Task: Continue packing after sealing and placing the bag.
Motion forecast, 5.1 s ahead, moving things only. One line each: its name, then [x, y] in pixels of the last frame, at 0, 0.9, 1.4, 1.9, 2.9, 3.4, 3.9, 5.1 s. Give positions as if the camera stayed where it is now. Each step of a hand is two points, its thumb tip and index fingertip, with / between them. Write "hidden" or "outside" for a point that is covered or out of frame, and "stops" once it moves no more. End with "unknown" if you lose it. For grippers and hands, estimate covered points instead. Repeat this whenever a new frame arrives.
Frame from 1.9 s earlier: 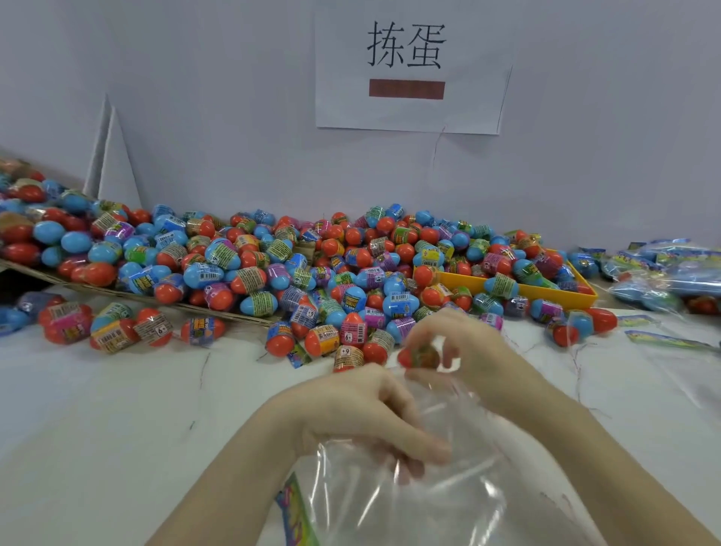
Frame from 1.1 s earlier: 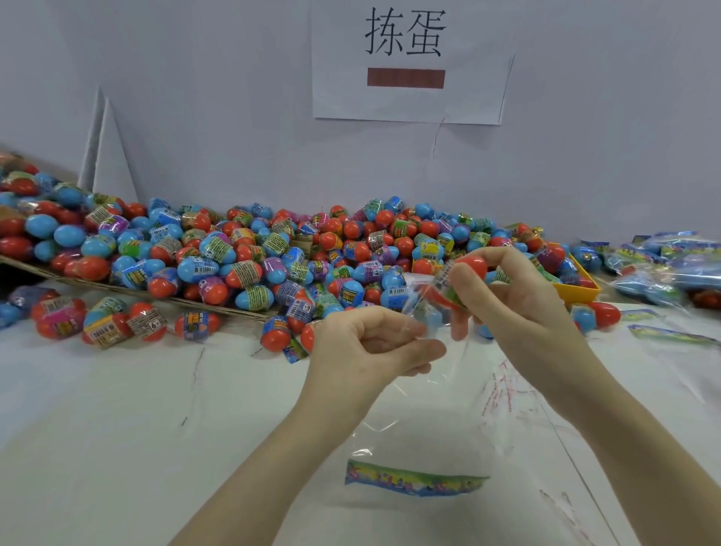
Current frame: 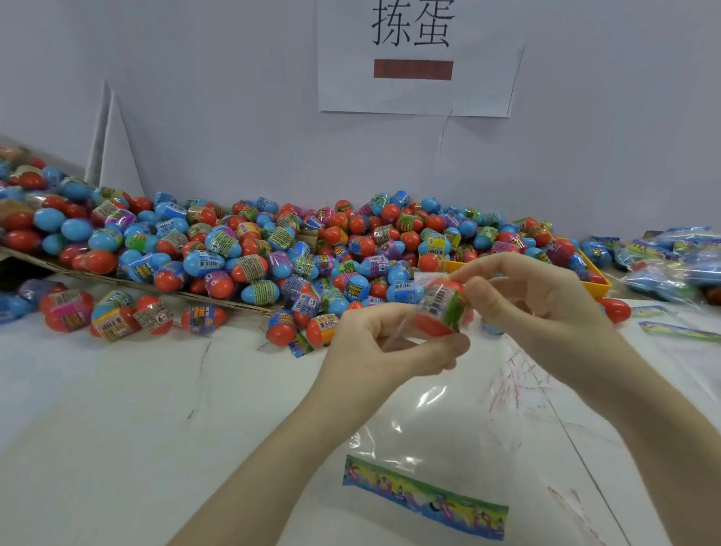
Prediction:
clear plastic bag with colorful header: [430, 422] [443, 416] [440, 418] [435, 428] [429, 426] hidden hidden [435, 379]
red toy egg with green patterned label: [442, 308] [452, 317] [448, 334] [421, 352] [417, 388] hidden hidden [406, 347]
blue toy egg with purple label: [407, 320] [407, 320] [407, 320] [407, 320] [407, 320] [407, 320] hidden [466, 310]
left hand: [470, 351]/[471, 330] [474, 340]/[475, 306] [475, 347]/[477, 314] [489, 355]/[483, 320] [461, 402]/[460, 362] unknown
right hand: [468, 292]/[443, 281] [453, 298]/[453, 300] [451, 305]/[453, 313] [456, 352]/[423, 346] [426, 389]/[417, 369] unknown

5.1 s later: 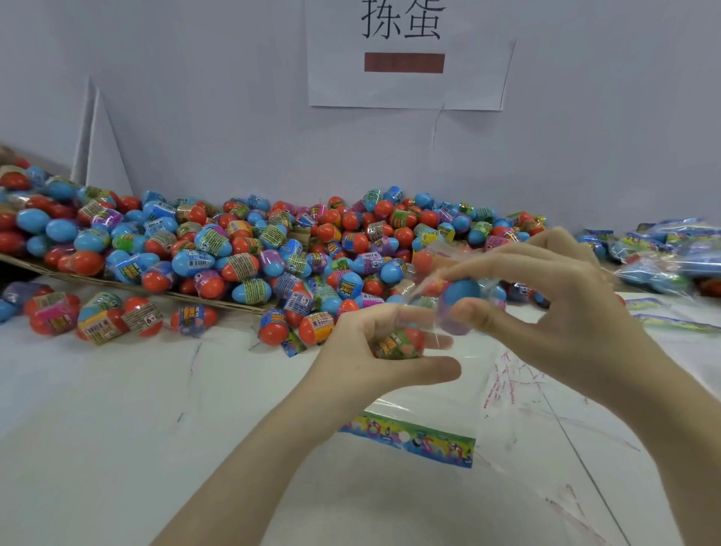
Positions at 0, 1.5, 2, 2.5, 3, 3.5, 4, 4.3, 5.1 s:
clear plastic bag with colorful header: [428, 377] [436, 433] [438, 417] [440, 401] [442, 385] [449, 416] [457, 411] [455, 427] [452, 418]
red toy egg with green patterned label: [399, 344] [415, 403] [417, 398] [419, 393] [421, 388] [429, 394] [432, 412] [436, 424] [430, 419]
blue toy egg with purple label: [458, 306] [463, 412] [465, 402] [466, 391] [468, 380] [476, 400] [477, 405] [482, 407] [474, 404]
red toy egg with green barcode label: [378, 333] [378, 333] [411, 314] [446, 295] [482, 275] [482, 291] [472, 315] [451, 354] [444, 356]
red toy egg with orange label: [343, 352] [343, 352] [343, 352] [343, 352] [343, 352] [343, 352] [343, 352] [343, 352] [374, 286]
left hand: [463, 376]/[460, 328] [448, 417]/[453, 392] unknown
right hand: [450, 315]/[427, 273] [434, 384]/[436, 381] unknown

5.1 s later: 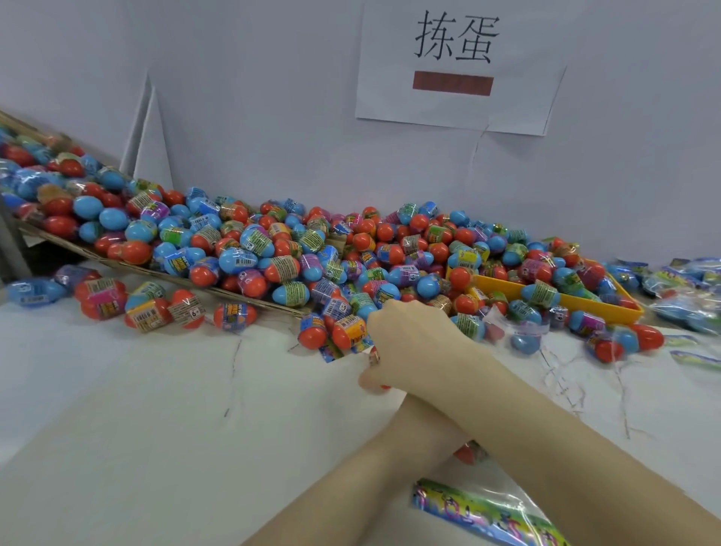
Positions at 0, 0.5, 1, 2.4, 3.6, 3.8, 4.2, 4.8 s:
clear plastic bag with colorful header: [501, 440] [495, 435] [491, 414] [466, 404] [467, 448] stops
red toy egg with green patterned label: [476, 438] [471, 435] [462, 424] [444, 410] [437, 437] [441, 440] [443, 445] [447, 442]
blue toy egg with purple label: [522, 427] [516, 425] [505, 410] [487, 413] [482, 456] stops
red toy egg with green barcode label: [482, 376] [472, 375] [468, 368] [457, 353] [456, 391] [460, 393] [463, 398] [465, 401]
red toy egg with orange label: [443, 302] [514, 226] [545, 301] [497, 362] [501, 403] [502, 403] [499, 405] [495, 406]

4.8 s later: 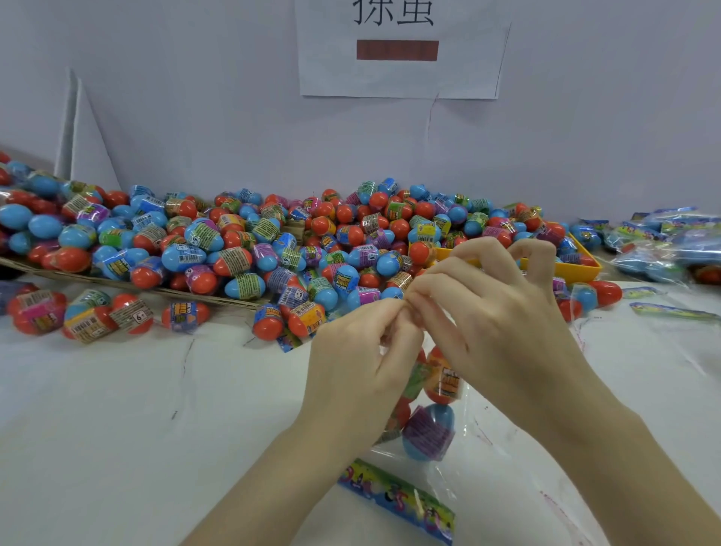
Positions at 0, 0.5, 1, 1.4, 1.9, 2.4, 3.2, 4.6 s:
clear plastic bag with colorful header: [417, 428] [414, 415] [409, 420] [409, 423] [410, 424] [414, 416] [412, 403] [399, 388]
red toy egg with green patterned label: [395, 419] [390, 409] [386, 416] [384, 420] [388, 418] [390, 422] [388, 415] [376, 406]
blue toy egg with purple label: [428, 431] [422, 423] [418, 426] [417, 429] [418, 429] [422, 433] [431, 412] [421, 408]
red toy egg with green barcode label: [415, 376] [409, 366] [406, 368] [407, 373] [409, 374] [410, 378] [402, 366] [381, 361]
red toy egg with orange label: [443, 377] [439, 366] [433, 368] [430, 372] [433, 373] [438, 374] [434, 357] [420, 354]
left hand: [412, 305]/[409, 335] [407, 295]/[437, 299] [410, 290]/[426, 319] [403, 296]/[404, 329] [406, 297]/[407, 324] [404, 302]/[424, 328] [390, 286]/[419, 311] [355, 283]/[392, 298]
right hand: [418, 281]/[423, 294] [414, 301]/[415, 279] [410, 293]/[413, 298] [415, 288]/[426, 307] [422, 274]/[435, 297] [463, 258]/[467, 272] [392, 319]/[396, 255] [526, 278]/[618, 177]

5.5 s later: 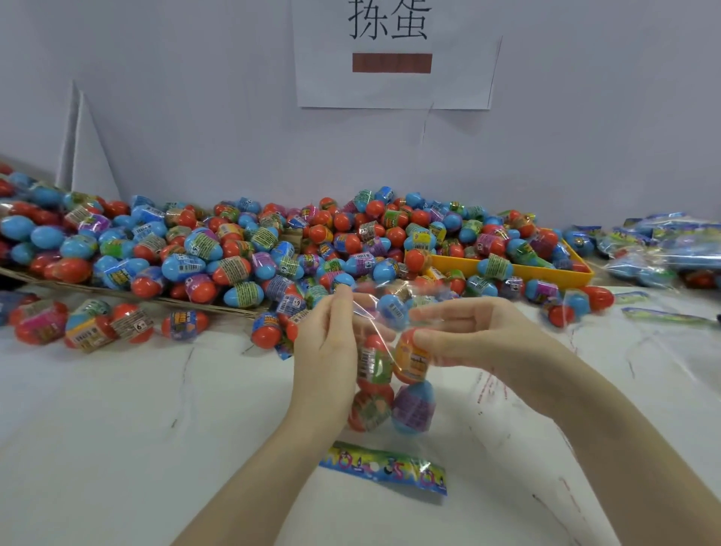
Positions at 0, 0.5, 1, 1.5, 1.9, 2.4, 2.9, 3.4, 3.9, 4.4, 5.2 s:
clear plastic bag with colorful header: [391, 388] [380, 396] [379, 366] [387, 373] [377, 373] [385, 358] [387, 351] [394, 370] [387, 372] [391, 380] [393, 373]
red toy egg with green patterned label: [371, 406] [363, 411] [360, 388] [371, 389] [361, 388] [368, 380] [372, 367] [380, 382] [370, 396] [374, 402] [379, 393]
blue toy egg with purple label: [413, 408] [406, 408] [399, 381] [412, 381] [401, 381] [407, 373] [410, 362] [420, 380] [412, 390] [415, 393] [419, 381]
red toy egg with green barcode label: [374, 362] [364, 363] [359, 342] [368, 340] [368, 347] [372, 339] [370, 325] [381, 336] [368, 348] [371, 352] [372, 342]
red toy egg with orange label: [411, 356] [400, 357] [394, 334] [402, 335] [391, 340] [395, 332] [402, 318] [416, 332] [402, 344] [403, 347] [404, 336]
left hand: [343, 282]/[380, 300] [374, 325]/[380, 323] [367, 303]/[360, 293] [358, 305]/[367, 310] [363, 302]/[371, 309] [352, 302]/[364, 308] [347, 297]/[352, 311] [357, 301]/[361, 318] [377, 318]/[386, 326] [361, 321]/[378, 320] [349, 332]/[355, 323]
right hand: [415, 337]/[402, 310] [409, 320]/[407, 289] [408, 299]/[407, 306] [422, 298]/[413, 308] [405, 311]/[410, 310] [415, 307]/[411, 312] [424, 305]/[418, 311] [401, 329]/[389, 313] [427, 319]/[414, 309] [427, 323]/[414, 319] [427, 323]/[428, 320]

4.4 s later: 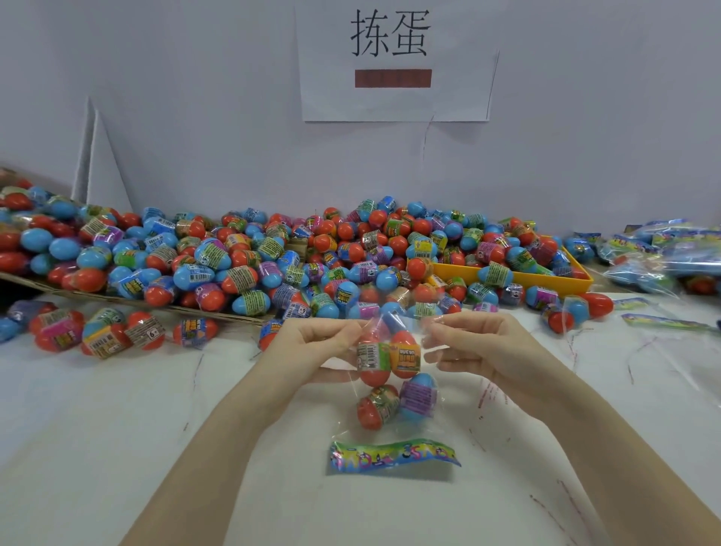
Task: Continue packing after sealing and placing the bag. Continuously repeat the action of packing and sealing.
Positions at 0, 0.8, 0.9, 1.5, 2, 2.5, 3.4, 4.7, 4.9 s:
clear plastic bag with colorful header: [393, 385] [395, 379] [394, 375] [395, 391] [397, 400] [394, 415] [403, 430] [403, 394] [459, 358]
red toy egg with green patterned label: [377, 406] [382, 398] [379, 395] [378, 411] [383, 418] [377, 427] [386, 438] [386, 405] [446, 375]
blue toy egg with purple label: [417, 397] [420, 387] [417, 384] [420, 398] [425, 404] [420, 414] [428, 424] [431, 403] [492, 378]
red toy egg with green barcode label: [374, 358] [375, 348] [373, 348] [370, 361] [372, 367] [368, 379] [377, 388] [377, 353] [426, 332]
red toy egg with orange label: [404, 353] [405, 343] [404, 341] [404, 354] [406, 359] [404, 371] [411, 380] [413, 349] [459, 322]
left hand: [364, 328]/[381, 327] [353, 339]/[358, 330] [351, 335]/[356, 325] [352, 365]/[353, 339] [342, 356]/[353, 345] [337, 367]/[338, 359] [371, 394]/[350, 377] [402, 363]/[391, 371] [364, 317]/[379, 312]
right hand: [427, 330]/[415, 326] [429, 330]/[429, 327] [428, 329]/[425, 326] [427, 333]/[424, 327] [431, 333]/[428, 336] [433, 349]/[432, 357] [404, 358]/[423, 341] [392, 395]/[377, 352] [457, 347]/[435, 334]

